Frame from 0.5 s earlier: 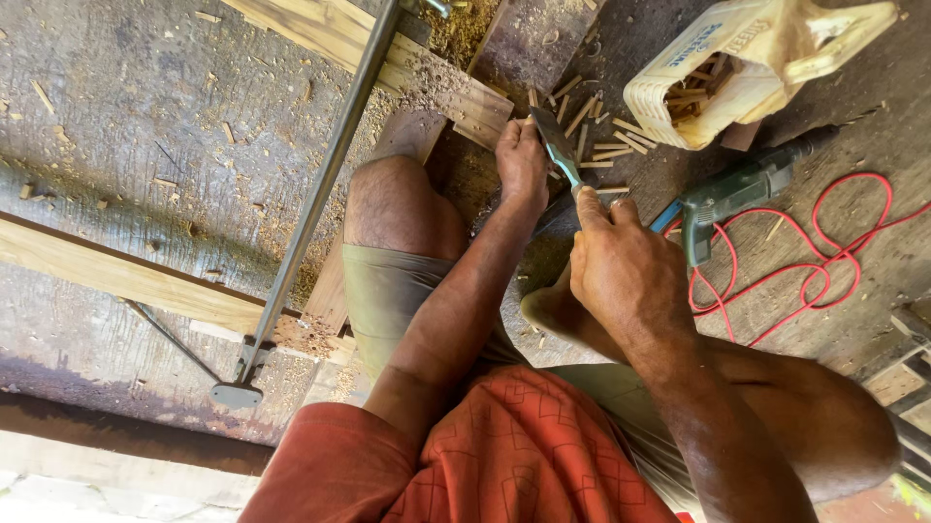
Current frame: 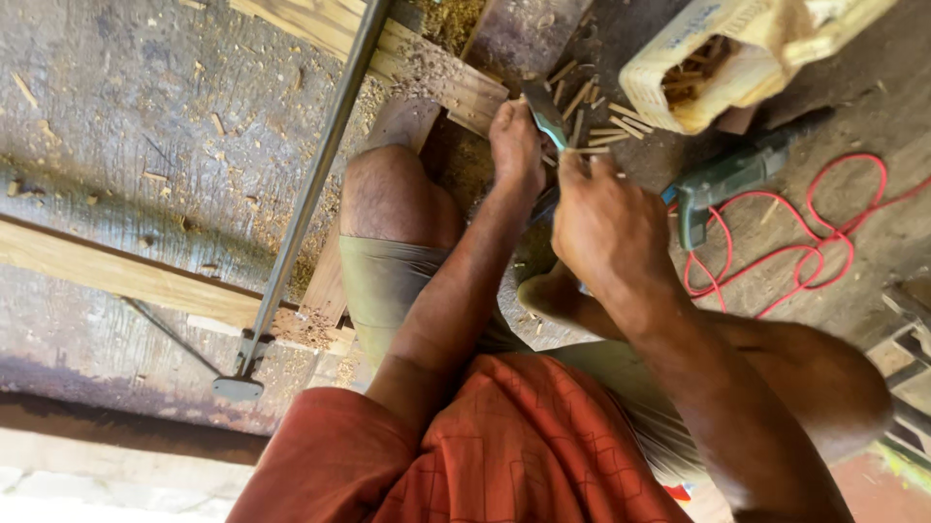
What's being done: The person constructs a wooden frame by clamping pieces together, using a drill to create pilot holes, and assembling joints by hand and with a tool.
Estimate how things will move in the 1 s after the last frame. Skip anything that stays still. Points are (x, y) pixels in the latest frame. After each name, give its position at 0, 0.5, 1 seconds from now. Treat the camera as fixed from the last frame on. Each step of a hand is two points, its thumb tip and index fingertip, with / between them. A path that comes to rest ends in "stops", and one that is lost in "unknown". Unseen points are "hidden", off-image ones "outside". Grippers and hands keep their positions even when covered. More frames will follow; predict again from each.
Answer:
hammer with teal handle: (556, 139) (555, 143) (571, 126)
right hand: (570, 198)/(575, 169) (572, 195)/(578, 167) (594, 175)/(599, 157)

